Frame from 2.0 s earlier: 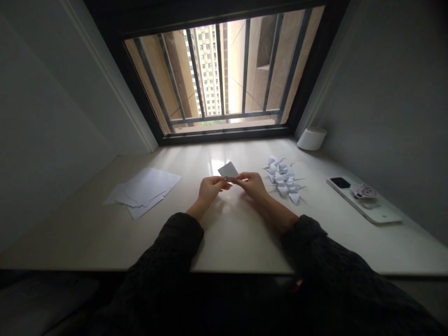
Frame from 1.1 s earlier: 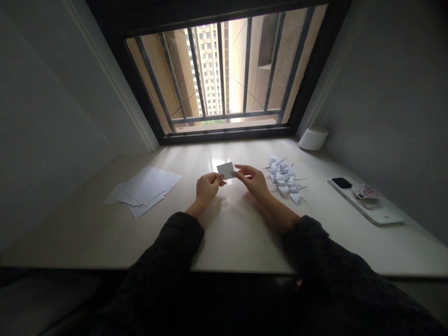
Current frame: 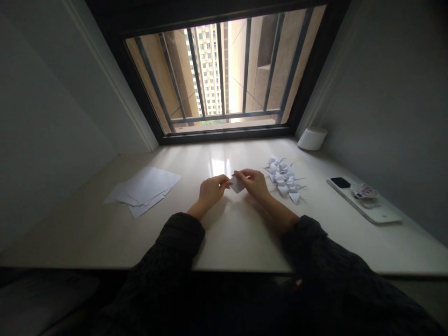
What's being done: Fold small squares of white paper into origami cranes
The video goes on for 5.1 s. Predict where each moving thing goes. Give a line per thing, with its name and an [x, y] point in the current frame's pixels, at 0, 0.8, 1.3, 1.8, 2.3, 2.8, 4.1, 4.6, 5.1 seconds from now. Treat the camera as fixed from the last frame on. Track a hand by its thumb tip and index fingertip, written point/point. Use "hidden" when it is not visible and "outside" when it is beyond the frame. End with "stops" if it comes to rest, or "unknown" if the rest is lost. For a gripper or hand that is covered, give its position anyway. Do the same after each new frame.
small folded white paper: [237, 184] [234, 180] [228, 174] [231, 168] [230, 170] [229, 169] stops
left hand: [231, 182]/[230, 185] [233, 178]/[231, 183] [224, 171]/[224, 179] [225, 173]/[224, 164] [228, 176]/[227, 173] [227, 174]/[225, 172] [226, 173]/[224, 171] [227, 173]/[224, 171] [226, 172]/[216, 171]
right hand: [235, 172]/[234, 177] [238, 170]/[237, 174] [229, 183]/[227, 174] [233, 176]/[232, 168] stops

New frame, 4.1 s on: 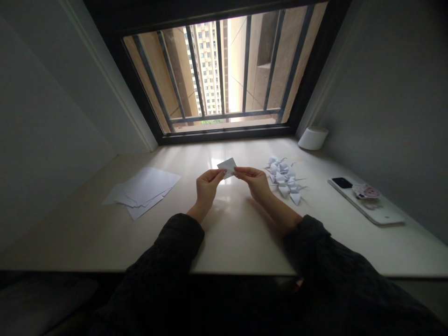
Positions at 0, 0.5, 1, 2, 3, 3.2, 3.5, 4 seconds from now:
small folded white paper: [227, 167] [227, 167] [226, 168] [229, 168] [229, 179] [228, 179] [230, 177] [230, 173]
left hand: [225, 173]/[223, 171] [226, 173]/[224, 172] [226, 173]/[216, 171] [227, 173]/[216, 179] [225, 177]/[222, 177] [226, 178]/[222, 177] [227, 175]/[222, 169] [227, 175]/[221, 167]

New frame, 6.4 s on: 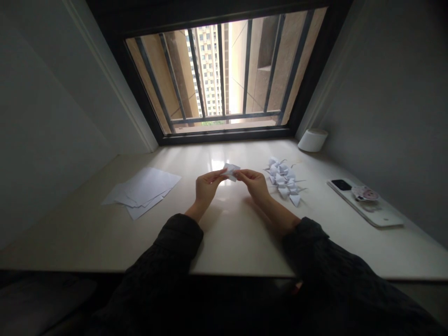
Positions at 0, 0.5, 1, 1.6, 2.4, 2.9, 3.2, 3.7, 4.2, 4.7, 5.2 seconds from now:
right hand: [235, 173]/[234, 173] [235, 173]/[235, 172] [236, 173]/[235, 174] [235, 174]/[234, 173] [235, 174]/[234, 174] [234, 175]/[234, 174] [234, 175]/[234, 174] [234, 175]/[234, 174] [234, 176]/[237, 173] [233, 177]/[243, 177] [234, 175]/[241, 174]

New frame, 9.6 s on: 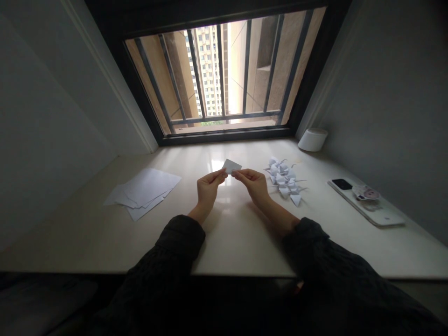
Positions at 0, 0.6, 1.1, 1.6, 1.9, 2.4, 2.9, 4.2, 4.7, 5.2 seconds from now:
small folded white paper: [231, 166] [231, 166] [232, 166] [233, 166] [229, 169] [231, 169] [232, 170] [235, 170] [232, 183] [225, 178]
left hand: [225, 174]/[224, 169] [226, 173]/[224, 168] [227, 174]/[223, 168] [232, 179]/[228, 169] [231, 177]/[227, 168] [230, 176]/[227, 168] [231, 177]/[228, 169] [230, 177]/[222, 163] [232, 178]/[231, 178] [223, 172]/[220, 171]
right hand: [234, 175]/[235, 173] [234, 173]/[235, 171] [235, 172]/[237, 171] [237, 172]/[239, 170] [235, 175]/[237, 172] [235, 174]/[237, 172] [234, 177]/[239, 172] [243, 169]/[247, 169] [237, 176]/[235, 175] [229, 183]/[227, 175]

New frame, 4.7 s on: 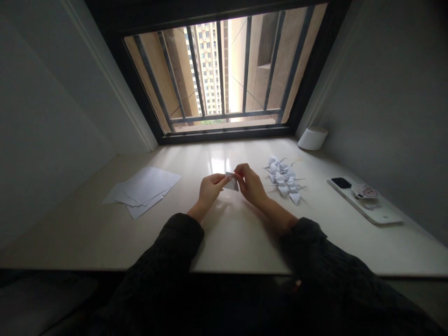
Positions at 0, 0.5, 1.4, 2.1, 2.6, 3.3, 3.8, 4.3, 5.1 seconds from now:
small folded white paper: [231, 182] [224, 177] [224, 169] [225, 168] [225, 169] [224, 169] [225, 170] [227, 172] [226, 176]
left hand: [231, 177]/[230, 177] [222, 171]/[219, 170] [225, 172]/[224, 172] [226, 173]/[223, 174] [225, 173]/[221, 176] [229, 176]/[215, 171] [228, 174]/[217, 168] [228, 175]/[220, 167] [227, 174]/[228, 178]
right hand: [236, 174]/[234, 174] [228, 182]/[226, 174] [232, 177]/[234, 173] [234, 174]/[235, 169] [234, 174]/[235, 170] [234, 175]/[238, 174] [234, 175]/[243, 176] [234, 174]/[236, 172] [228, 180]/[230, 183]

